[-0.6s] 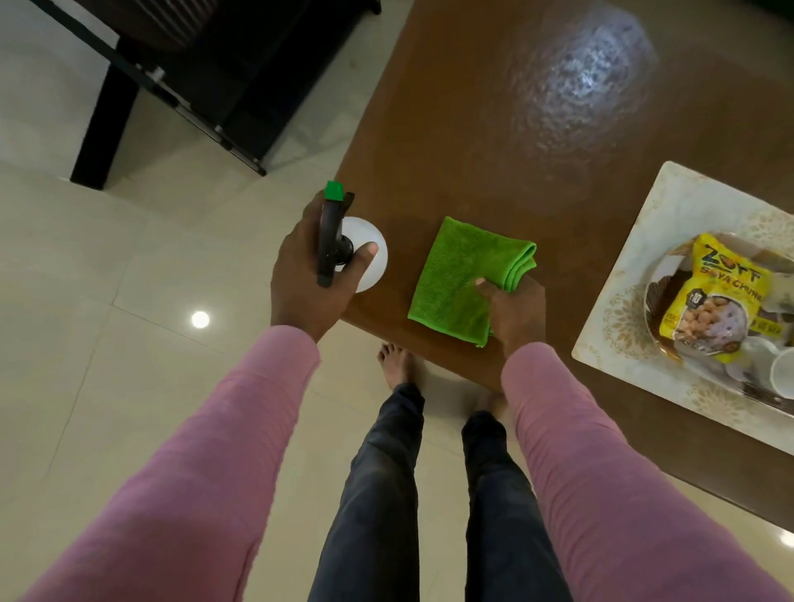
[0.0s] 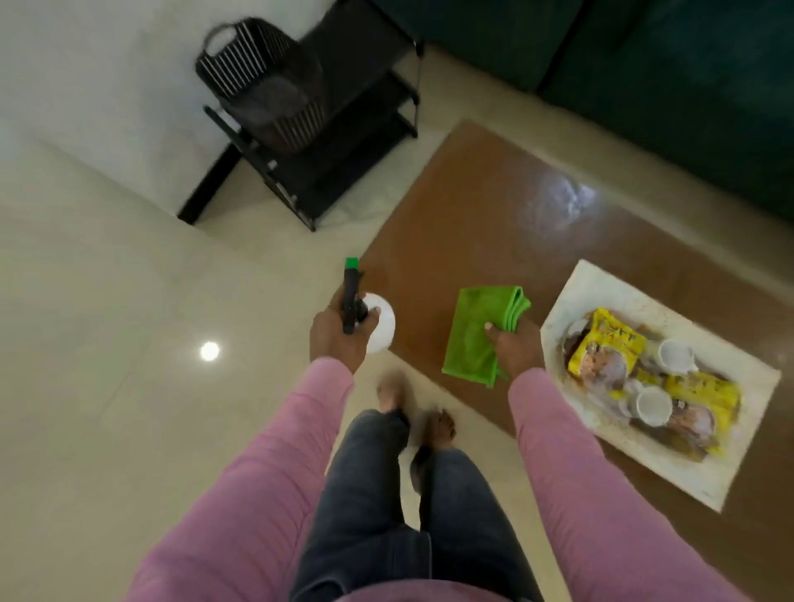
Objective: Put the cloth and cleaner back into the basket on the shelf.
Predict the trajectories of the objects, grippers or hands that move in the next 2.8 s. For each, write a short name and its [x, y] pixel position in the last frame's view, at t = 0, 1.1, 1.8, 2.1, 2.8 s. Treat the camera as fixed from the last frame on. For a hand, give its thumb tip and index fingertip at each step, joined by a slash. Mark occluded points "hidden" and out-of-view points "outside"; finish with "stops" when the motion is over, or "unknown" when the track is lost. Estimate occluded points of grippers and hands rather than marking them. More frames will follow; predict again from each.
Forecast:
white spray bottle with black and green nozzle: [367, 317] [96, 64] [209, 13] [239, 45] [243, 67]
folded green cloth: [481, 331] [256, 135] [263, 59] [277, 75] [283, 104]
left hand: [375, 311]/[358, 293] [107, 57]/[98, 48] [214, 13]/[215, 8] [241, 45]/[245, 40] [242, 69]/[246, 60]
right hand: [487, 328]/[495, 320] [256, 121]/[271, 125] [265, 50]/[279, 58] [278, 67]/[289, 76] [292, 103]/[303, 112]

